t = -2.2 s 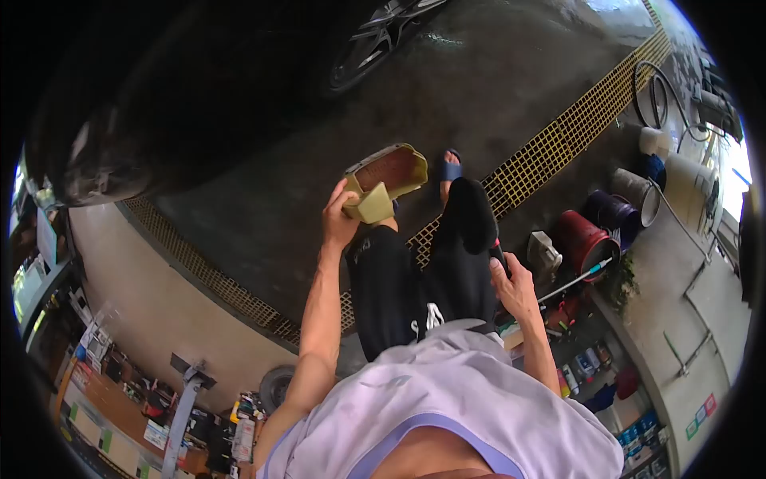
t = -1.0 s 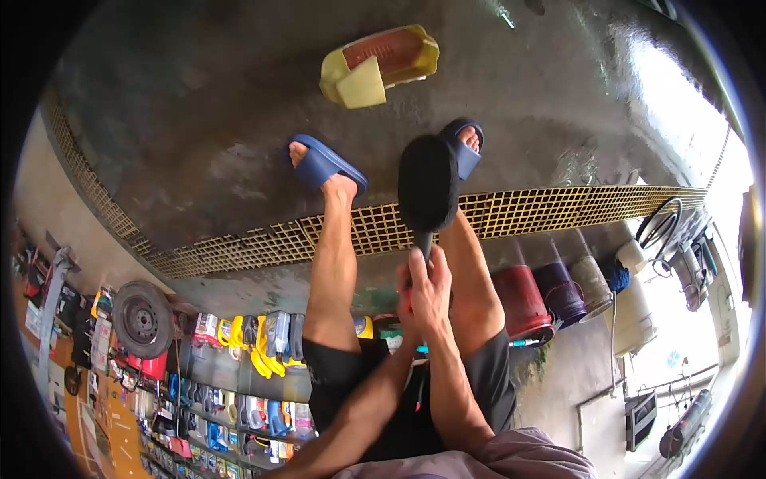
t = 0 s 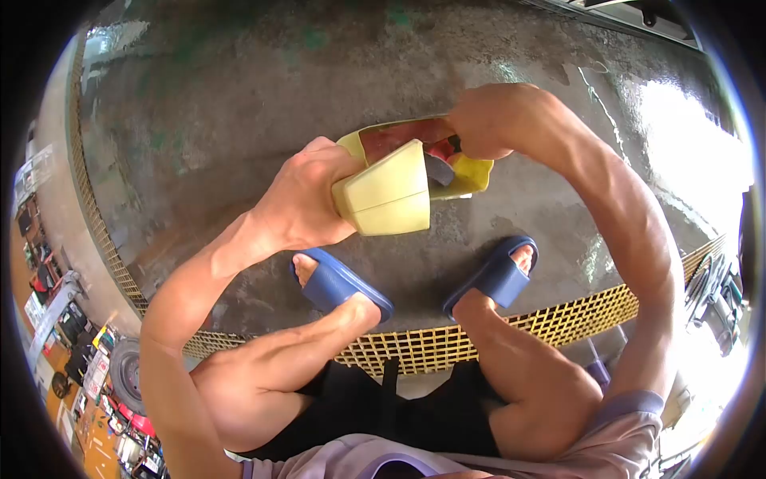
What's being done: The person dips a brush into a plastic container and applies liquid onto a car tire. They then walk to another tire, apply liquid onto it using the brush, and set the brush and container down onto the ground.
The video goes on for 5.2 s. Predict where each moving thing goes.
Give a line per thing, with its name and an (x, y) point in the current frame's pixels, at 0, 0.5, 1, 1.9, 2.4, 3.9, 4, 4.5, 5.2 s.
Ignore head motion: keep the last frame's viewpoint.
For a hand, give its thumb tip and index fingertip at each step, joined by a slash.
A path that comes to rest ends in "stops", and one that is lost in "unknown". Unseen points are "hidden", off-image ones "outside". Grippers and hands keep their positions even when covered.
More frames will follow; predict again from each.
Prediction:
yellow cut-open plastic jug: (407, 171) (377, 132) (367, 131) (372, 128) (368, 128) (367, 127) (366, 126) (368, 124) (374, 126)
red and black tire brush with sponge head: (450, 146) (532, 154) (563, 120) outside hidden hidden hidden (627, 77) (585, 54)
left hand: (357, 212)/(359, 197) (316, 183)/(321, 146) (292, 175)/(304, 135) (294, 174)/(304, 139) (291, 169)/(304, 134) (296, 183)/(301, 134) stops
right hand: (476, 150)/(482, 146) (561, 173)/(544, 162) (607, 141)/(580, 150) (569, 20)/outside unknown

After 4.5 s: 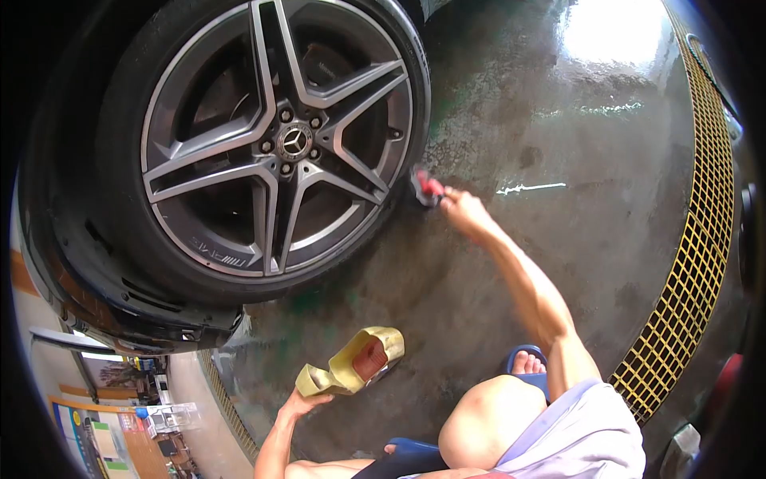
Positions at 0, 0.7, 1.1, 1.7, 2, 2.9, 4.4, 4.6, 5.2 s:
red and black tire brush with sponge head: (434, 189) (406, 225) (438, 124) (372, 278) (432, 174) (416, 195) (305, 301) (264, 298) (389, 231)
right hand: (444, 195)/(446, 183) (414, 242)/(421, 218) (430, 144)/(446, 135) (385, 296)/(389, 287) (426, 190)/(425, 198) (408, 223)/(427, 202) (342, 312)/(324, 288) (296, 318)/(281, 291) (409, 235)/(403, 217)

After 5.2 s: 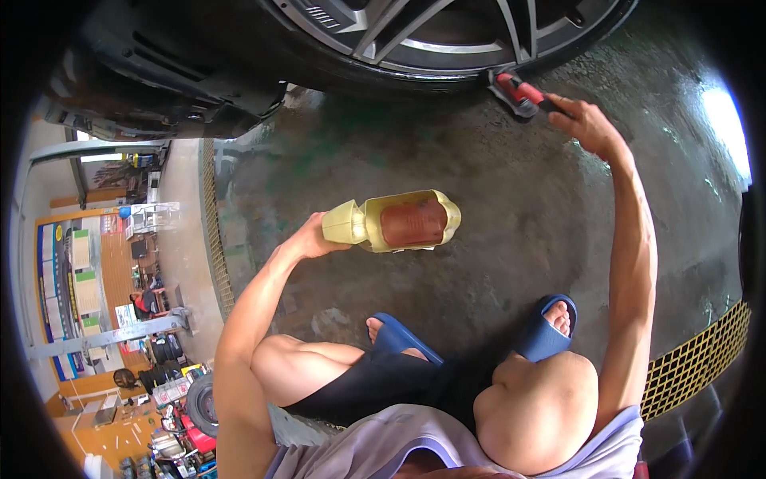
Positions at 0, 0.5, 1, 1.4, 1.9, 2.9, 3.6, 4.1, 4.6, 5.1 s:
red and black tire brush with sponge head: (529, 96) (556, 88) (246, 137) hidden (245, 57) (243, 9) hidden (357, 106) hidden hidden
left hand: (349, 247)/(352, 226) (350, 246)/(355, 223) (350, 243)/(357, 227) (349, 247)/(353, 231) (353, 243)/(360, 225) (352, 246)/(362, 220) stops
right hand: (552, 115)/(549, 94) (553, 93)/(546, 104) (271, 133)/(285, 168) unknown

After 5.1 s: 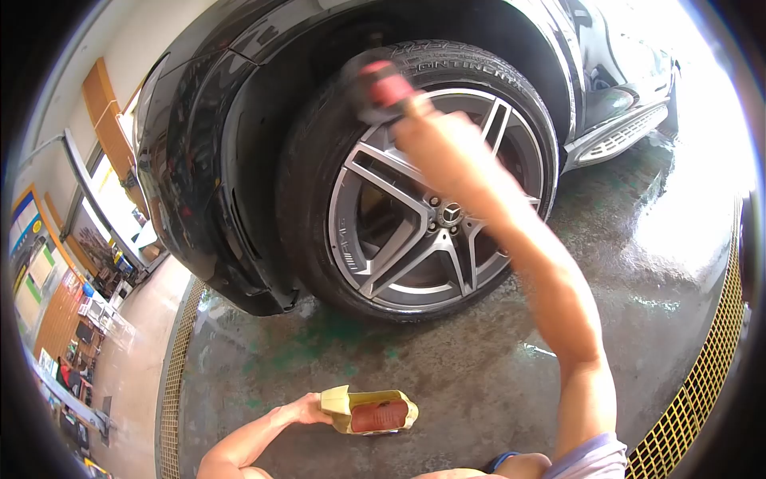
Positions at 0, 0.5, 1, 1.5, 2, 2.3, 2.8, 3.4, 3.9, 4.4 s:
red and black tire brush with sponge head: (393, 92) (520, 84) (418, 77) (326, 183) (565, 173) (532, 276) (507, 99) (454, 88) (565, 248) (559, 174)
right hand: (412, 139)/(426, 124) (525, 105)/(525, 99) (433, 122)/(442, 108) (361, 211)/(357, 180) (564, 188)/(564, 196) (536, 271)/(532, 285) (501, 114)/(499, 128) (486, 134)/(486, 104) (570, 258)/(578, 237) (561, 207)/(570, 184)

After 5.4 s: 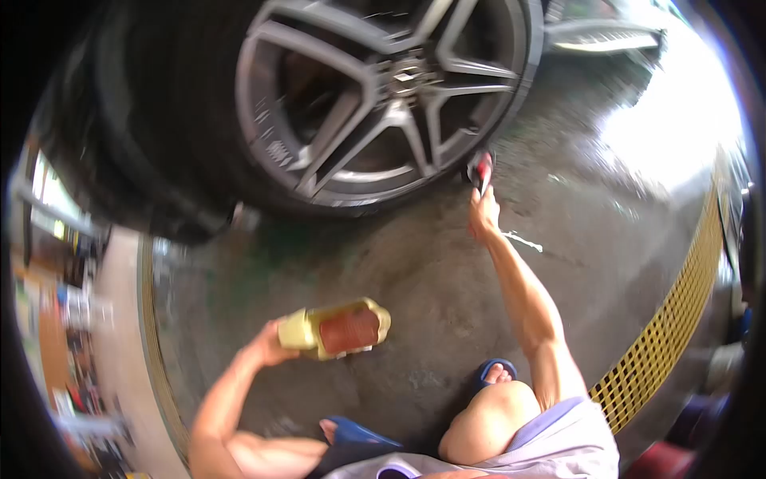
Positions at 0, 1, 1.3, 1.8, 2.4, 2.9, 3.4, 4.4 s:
red and black tire brush with sponge head: (483, 174) (290, 219) (324, 246) (289, 206) (251, 151) (389, 229) (317, 215) (418, 225)
right hand: (476, 186)/(488, 182) (331, 238)/(307, 217) (363, 265)/(339, 238) (317, 240)/(309, 200) (286, 205)/(274, 159) (431, 240)/(400, 226) (346, 253)/(339, 213) (426, 245)/(423, 255)

